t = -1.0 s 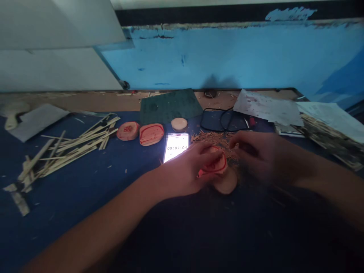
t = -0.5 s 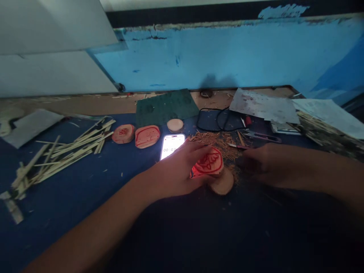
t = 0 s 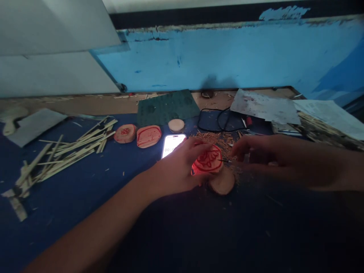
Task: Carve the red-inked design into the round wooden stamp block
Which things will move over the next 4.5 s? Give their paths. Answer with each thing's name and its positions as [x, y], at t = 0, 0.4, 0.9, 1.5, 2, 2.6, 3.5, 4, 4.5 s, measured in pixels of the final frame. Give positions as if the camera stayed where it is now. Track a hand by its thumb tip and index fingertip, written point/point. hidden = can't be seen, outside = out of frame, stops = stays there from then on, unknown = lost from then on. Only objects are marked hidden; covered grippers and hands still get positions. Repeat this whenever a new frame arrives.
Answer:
wooden-handled carving knife: hidden [256, 159] [240, 167] [229, 158] hidden hidden hidden hidden [231, 161]
left hand: [213, 176]/[215, 146] [214, 176]/[215, 148] [216, 180]/[222, 158] [218, 178]/[224, 162] [218, 178]/[223, 163] [217, 177]/[218, 167] [218, 178]/[221, 166] [217, 177]/[216, 167] [218, 179]/[220, 165]

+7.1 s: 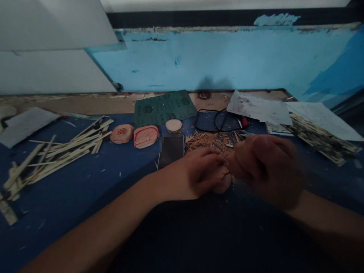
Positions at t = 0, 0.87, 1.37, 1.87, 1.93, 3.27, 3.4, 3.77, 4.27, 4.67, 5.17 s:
left hand: [220, 183]/[231, 173] [224, 158]/[214, 157] [223, 157]/[222, 165] [220, 157]/[221, 163] [220, 157]/[220, 163] [220, 156]/[220, 163] [220, 157]/[220, 164] [219, 156]/[219, 163] [220, 156]/[219, 163] [220, 156]/[219, 164] [221, 187]/[223, 170]
right hand: [239, 135]/[264, 180] [249, 124]/[269, 167] [232, 143]/[249, 184] [230, 139]/[241, 179] [227, 146]/[240, 186] [229, 146]/[249, 187] [229, 149]/[239, 186] [231, 152]/[252, 191] [230, 156]/[237, 188] [229, 153]/[252, 190] [231, 130]/[248, 163]

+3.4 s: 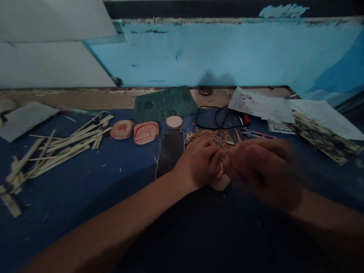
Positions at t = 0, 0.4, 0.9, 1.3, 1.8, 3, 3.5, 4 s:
round wooden stamp block with red design: [218, 170] [218, 169] [219, 169] [219, 169] [210, 168] stops
wooden-handled carving knife: hidden hidden [232, 168] hidden hidden [239, 174] [237, 176] [236, 172]
left hand: [220, 153]/[220, 160] [220, 152]/[219, 159] [220, 152]/[219, 159] [220, 152]/[219, 160] [221, 182]/[223, 166] [217, 181]/[225, 156] stops
right hand: [230, 145]/[239, 182] [232, 148]/[252, 188] [231, 152]/[237, 184] [230, 149]/[252, 186] [232, 126]/[249, 159] [239, 174]/[246, 191] [241, 177]/[245, 189] [265, 178]/[240, 174]

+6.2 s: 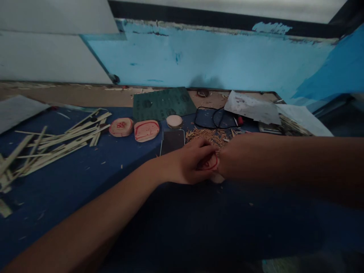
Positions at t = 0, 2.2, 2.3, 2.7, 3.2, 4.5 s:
wooden-handled carving knife: hidden hidden hidden [220, 151] [236, 138] [241, 149]
left hand: [215, 175]/[223, 157] [214, 173]/[224, 155] [214, 173]/[224, 157] [214, 173]/[214, 166] [214, 173]/[216, 167] [211, 171]/[222, 156]

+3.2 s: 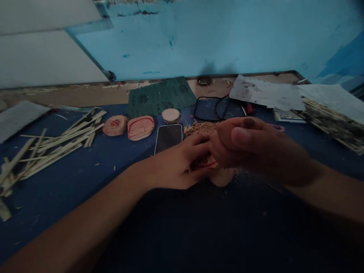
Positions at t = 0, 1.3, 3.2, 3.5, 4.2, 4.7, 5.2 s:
round wooden stamp block with red design: [205, 162] [207, 160] [208, 156] stops
wooden-handled carving knife: [240, 132] [250, 148] [250, 128] [250, 142] [256, 131] stops
left hand: [217, 176]/[219, 167] [214, 172]/[227, 154] [218, 173]/[223, 164] [217, 172]/[225, 158] [217, 173]/[226, 164] [217, 172]/[224, 164] [219, 172]/[227, 160]
right hand: [223, 126]/[250, 157] [221, 151]/[235, 184] [228, 109]/[249, 151] [225, 134]/[239, 171] [226, 119]/[241, 162] [226, 118]/[240, 161] [227, 118]/[243, 163]

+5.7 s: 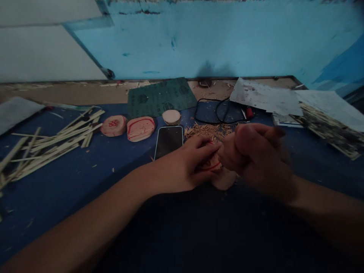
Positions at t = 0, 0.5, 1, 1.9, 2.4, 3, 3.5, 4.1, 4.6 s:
round wooden stamp block with red design: [210, 161] [210, 160] [207, 158] [203, 158] [203, 158] [203, 158] [209, 160] [208, 155] hidden
wooden-handled carving knife: [260, 140] [259, 132] [258, 132] [248, 136] [247, 136] [247, 135] [257, 131] [256, 139] [246, 140]
left hand: [219, 177]/[224, 169] [219, 177]/[226, 163] [213, 168]/[211, 139] [183, 143]/[164, 128] [176, 165]/[165, 137] [171, 127]/[161, 130] [215, 175]/[227, 156] [214, 172]/[226, 162] unknown
right hand: [236, 121]/[248, 169] [233, 121]/[252, 160] [230, 121]/[249, 156] [219, 135]/[236, 166] [222, 134]/[236, 165] [220, 135]/[238, 165] [235, 121]/[249, 160] [240, 124]/[239, 165] [219, 133]/[230, 165]

